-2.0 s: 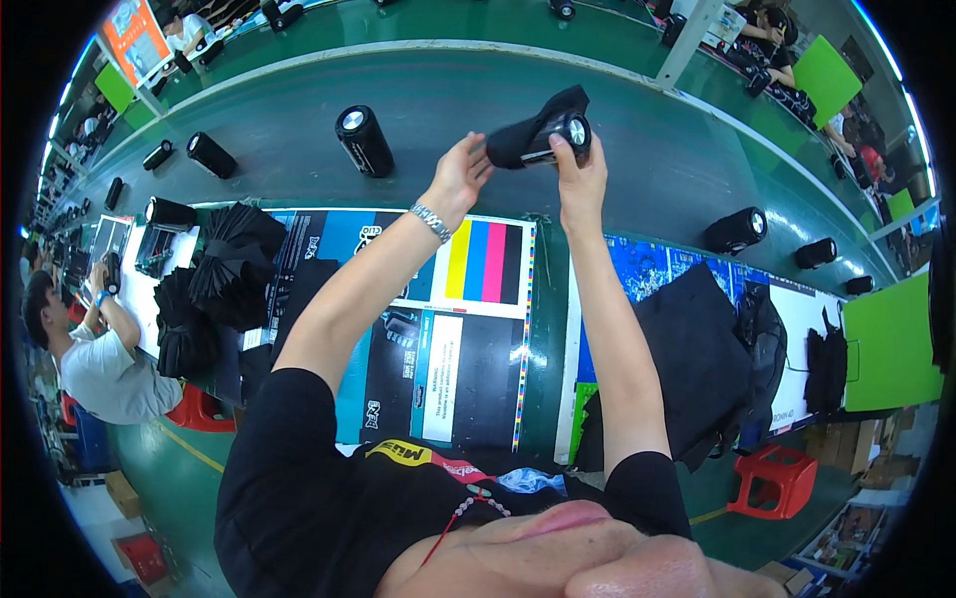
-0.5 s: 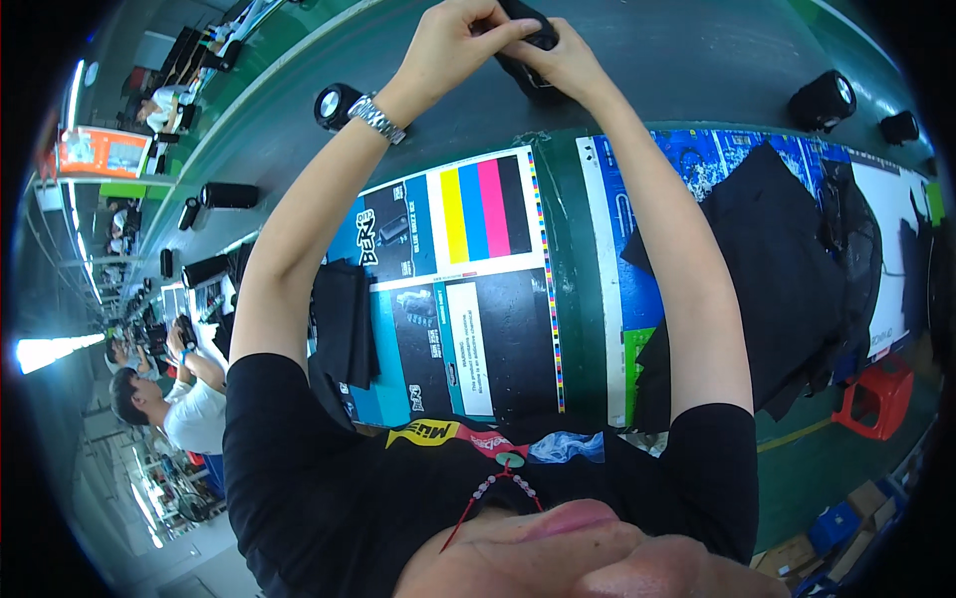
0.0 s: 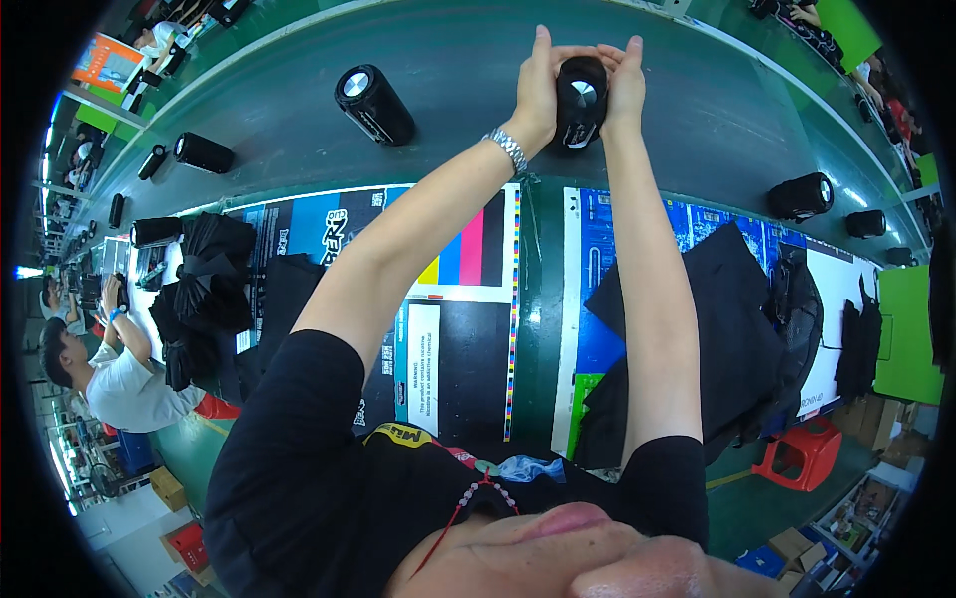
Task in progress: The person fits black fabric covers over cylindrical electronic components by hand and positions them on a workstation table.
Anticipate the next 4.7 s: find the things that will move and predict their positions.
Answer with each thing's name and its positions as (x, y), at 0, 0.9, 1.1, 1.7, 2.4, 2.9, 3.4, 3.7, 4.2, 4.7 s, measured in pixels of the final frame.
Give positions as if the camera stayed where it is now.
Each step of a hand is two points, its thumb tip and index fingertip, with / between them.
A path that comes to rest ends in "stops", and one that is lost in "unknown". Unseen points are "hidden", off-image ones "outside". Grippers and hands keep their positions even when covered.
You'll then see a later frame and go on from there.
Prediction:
black cylindrical speaker: (580, 102) (651, 164) stops
black cylindrical speaker: (375, 105) (375, 105) (375, 105) (375, 105) (375, 105) (375, 105) (375, 105) (375, 105) (551, 109) (565, 104)
black fabric cover: (580, 99) (647, 168) stops
black fabric cover: hidden (299, 315) (304, 315) (341, 311) (399, 275) (458, 249) (522, 83) (548, 68) (555, 81) (568, 114)
black fabric cover: hidden hidden hidden hidden (486, 310) (523, 271) (574, 115) (589, 106) (597, 96) (605, 102)
left hand: (537, 31)/(592, 60) (290, 291)/(269, 279) (285, 302)/(272, 296) (303, 294)/(310, 283) (349, 263)/(379, 240) (391, 202)/(434, 201) (486, 60)/(484, 61) (505, 50)/(512, 60) (535, 40)/(544, 67) (555, 88)/(555, 93)
right hand: (638, 41)/(588, 47) (644, 150)/(626, 149) (460, 241)/(454, 243) (348, 302)/(351, 271) (466, 264)/(465, 247) (506, 222)/(500, 209) (563, 64)/(569, 49) (567, 54)/(559, 55) (582, 87)/(587, 93) (596, 114)/(604, 110)

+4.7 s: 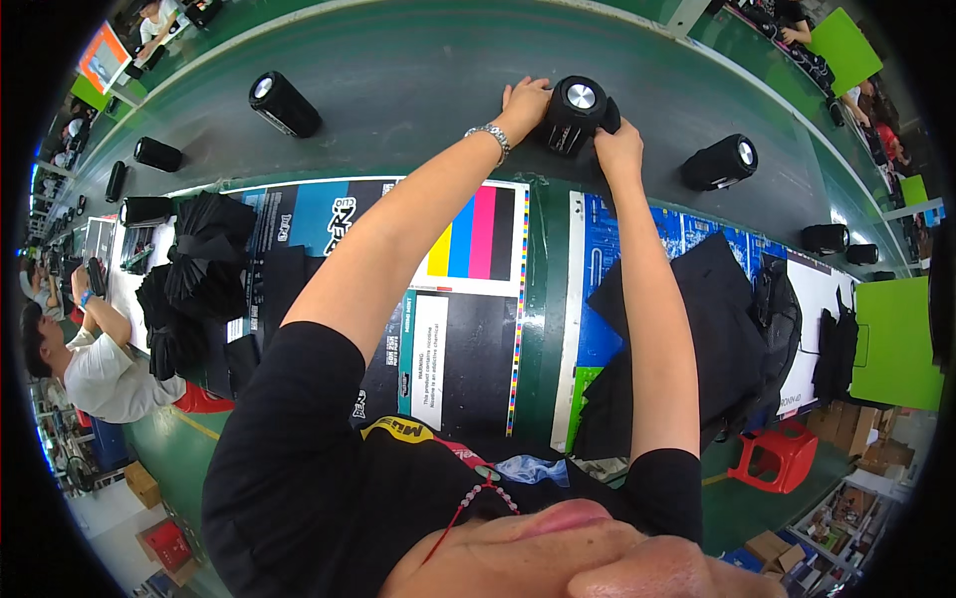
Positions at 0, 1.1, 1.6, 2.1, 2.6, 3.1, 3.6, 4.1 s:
black cylindrical speaker: (572, 115) (415, 108) (456, 116) (537, 103) (571, 111) (585, 108) (604, 123) (684, 184)
black fabric cover: (571, 126) hidden (213, 304) (424, 65) (685, 126) (760, 148) (625, 120) (679, 187)
black fabric cover: (608, 117) (505, 213) (529, 220) (619, 175) (597, 127) (681, 155) (630, 84) (659, 153)
left hand: (560, 99)/(558, 104) (392, 20)/(510, 31) (421, 65)/(493, 50) (515, 42)/(521, 43) (590, 64)/(574, 60) (587, 50)/(590, 45) (566, 67)/(595, 89) (546, 72)/(559, 87)
right hand: (599, 127)/(606, 124) (549, 109)/(527, 120) (557, 105)/(523, 128) (530, 107)/(576, 81) (562, 87)/(597, 88) (651, 116)/(650, 115) (609, 69)/(602, 75) (698, 113)/(678, 125)

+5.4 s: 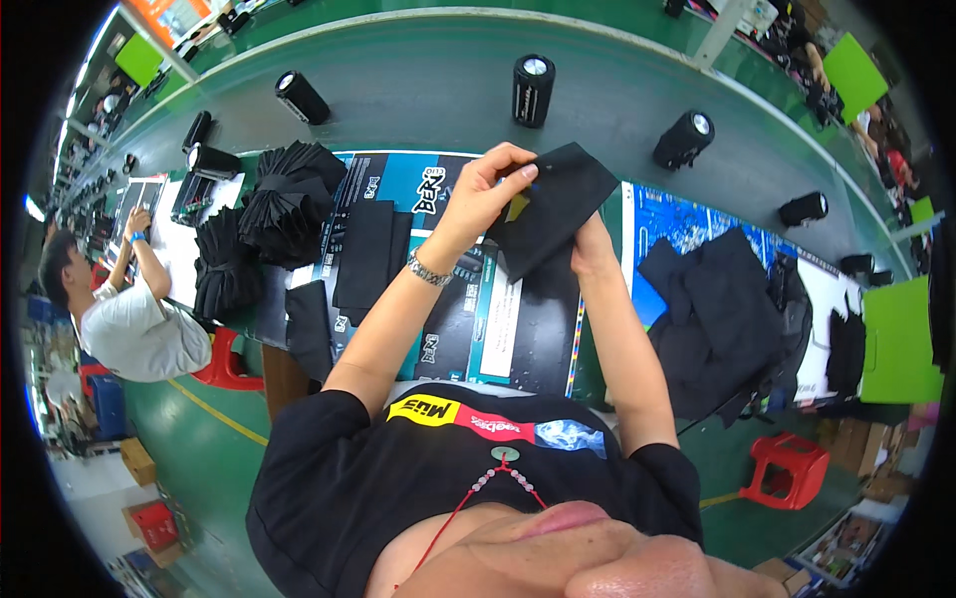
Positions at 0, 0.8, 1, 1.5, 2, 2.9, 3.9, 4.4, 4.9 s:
black cylindrical speaker: (532, 90) (532, 90) (532, 90) (532, 90) (582, 123) (560, 104) (580, 112) (595, 119) (598, 117)
black fabric cover: (550, 206) (556, 89) (559, 82) (571, 102) (581, 120) (564, 119) (574, 94) (607, 103) (607, 101)
black fabric cover: hidden (579, 146) (574, 136) (598, 149) (609, 162) (588, 196) hidden hidden (664, 176)
left hand: (531, 171)/(539, 165) (538, 63)/(537, 59) (544, 63)/(543, 66) (547, 96)/(547, 108) (579, 88)/(582, 100) (511, 79)/(561, 75) (571, 56)/(573, 59) (607, 79)/(597, 79) (594, 47)/(599, 51)
right hand: (565, 176)/(549, 175) (591, 80)/(597, 79) (595, 67)/(603, 67) (593, 95)/(595, 101) (602, 122)/(600, 129) (591, 115)/(578, 135) (568, 115)/(597, 91) (584, 101)/(594, 109) (649, 126)/(648, 118)

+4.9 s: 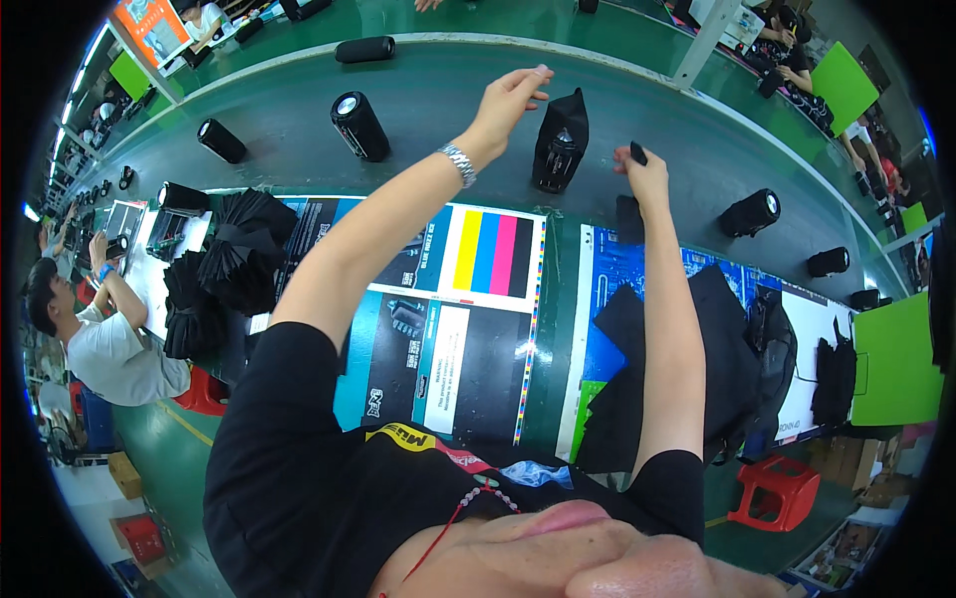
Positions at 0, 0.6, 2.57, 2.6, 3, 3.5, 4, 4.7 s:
black cylindrical speaker: (559, 149) (580, 162) (616, 182) stops
black cylindrical speaker: (358, 126) (358, 126) (358, 126) (358, 126) (358, 126) (358, 126) (358, 126) (480, 134)
black fabric cover: (562, 135) (579, 166) (618, 184) stops
black fabric cover: (630, 209) (611, 141) (415, 255) (415, 254) (395, 268) (434, 167) (476, 111) (497, 147)
left hand: (545, 76)/(554, 79) (555, 114)/(577, 135) (436, 212)/(440, 207) (435, 211)/(440, 204) (429, 203)/(426, 192) (436, 142)/(445, 142) (465, 105)/(470, 110) (495, 114)/(497, 121)
right hand: (614, 155)/(614, 147) (598, 130)/(593, 145) (455, 230)/(454, 215) (456, 228)/(454, 217) (446, 228)/(437, 217) (498, 135)/(495, 133) (519, 102)/(512, 99) (537, 136)/(528, 135)

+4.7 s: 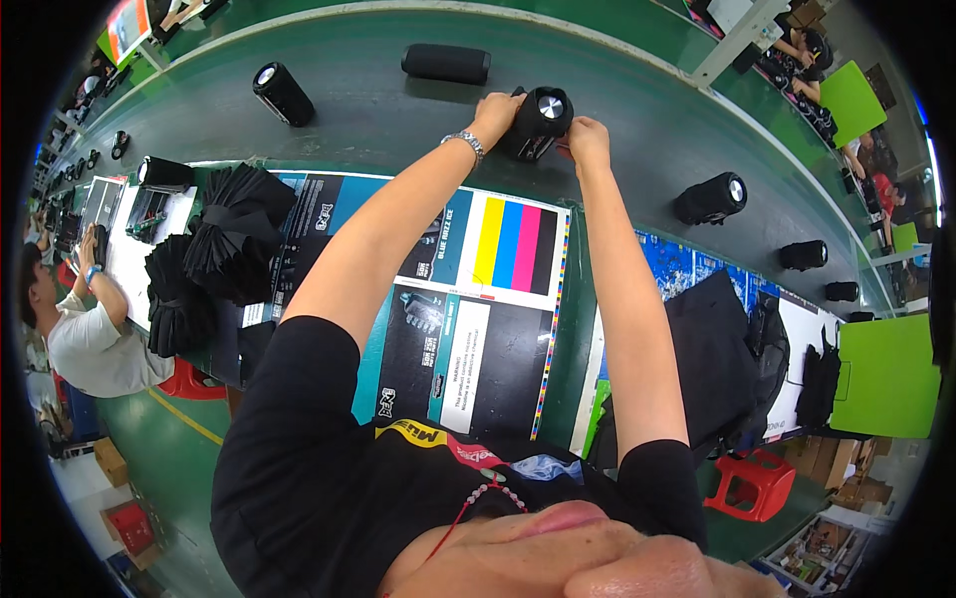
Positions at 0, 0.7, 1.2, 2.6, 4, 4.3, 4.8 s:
black cylindrical speaker: (536, 124) (544, 121) (581, 145) (603, 153) (651, 178) stops
black fabric cover: (530, 132) (550, 127) (576, 109) (597, 157) (649, 181) stops
black fabric cover: hidden hidden hidden hidden (339, 263) (349, 242) (375, 265)
black fabric cover: hidden hidden hidden hidden hidden (410, 292) (449, 304)
left hand: (524, 93)/(522, 100) (480, 65)/(527, 72) (564, 87)/(562, 77) (583, 101)/(593, 119) (272, 249)/(281, 227) (324, 238)/(343, 217) (341, 220)/(373, 194)
right hand: (566, 122)/(556, 120) (578, 130)/(546, 128) (542, 131)/(595, 113) (613, 126)/(600, 125) (387, 211)/(384, 197) (409, 192)/(407, 210) (432, 222)/(428, 225)

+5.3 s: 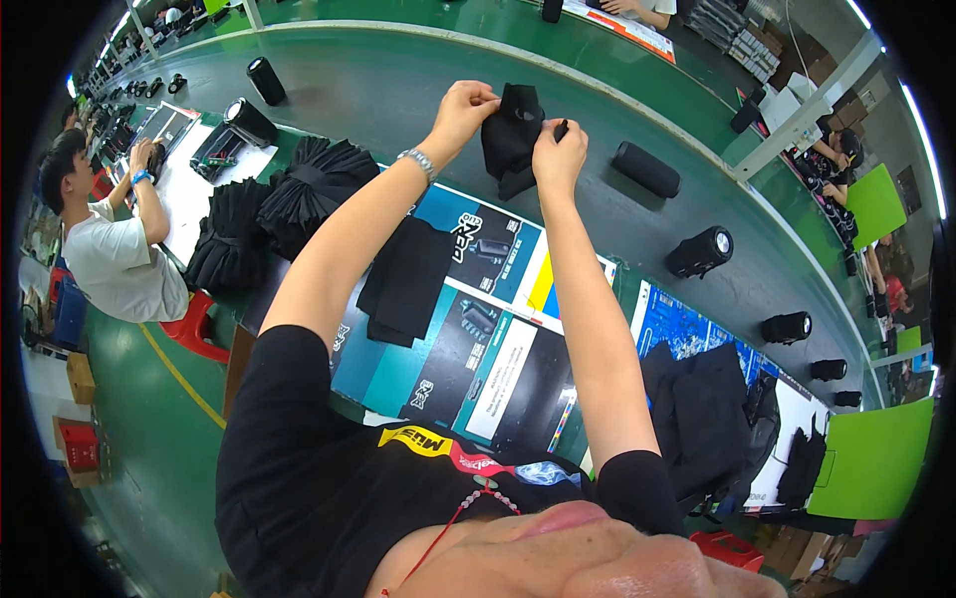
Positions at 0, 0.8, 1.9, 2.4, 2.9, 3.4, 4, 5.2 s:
black cylindrical speaker: (497, 125) (497, 125) (604, 197) (610, 198) (618, 202) (635, 187) (609, 200) (651, 224)
black fabric cover: (511, 132) (576, 164) (583, 204) (592, 210) (603, 209) (630, 183) (609, 192) (634, 204)
black fabric cover: (520, 179) (602, 221) (582, 260) (571, 274) (576, 275) (628, 260) (594, 250) (644, 294)
left hand: (502, 103)/(501, 98) (554, 145)/(552, 155) (591, 130)/(611, 164) (574, 141)/(604, 171) (587, 160)/(603, 188) (525, 140)/(562, 149) (606, 163)/(605, 170) (634, 188)/(639, 181)
right hand: (551, 122)/(559, 123) (595, 167)/(597, 173) (605, 192)/(590, 195) (567, 219)/(591, 213) (578, 221)/(607, 215) (618, 200)/(650, 174) (593, 193)/(637, 175) (623, 232)/(637, 211)

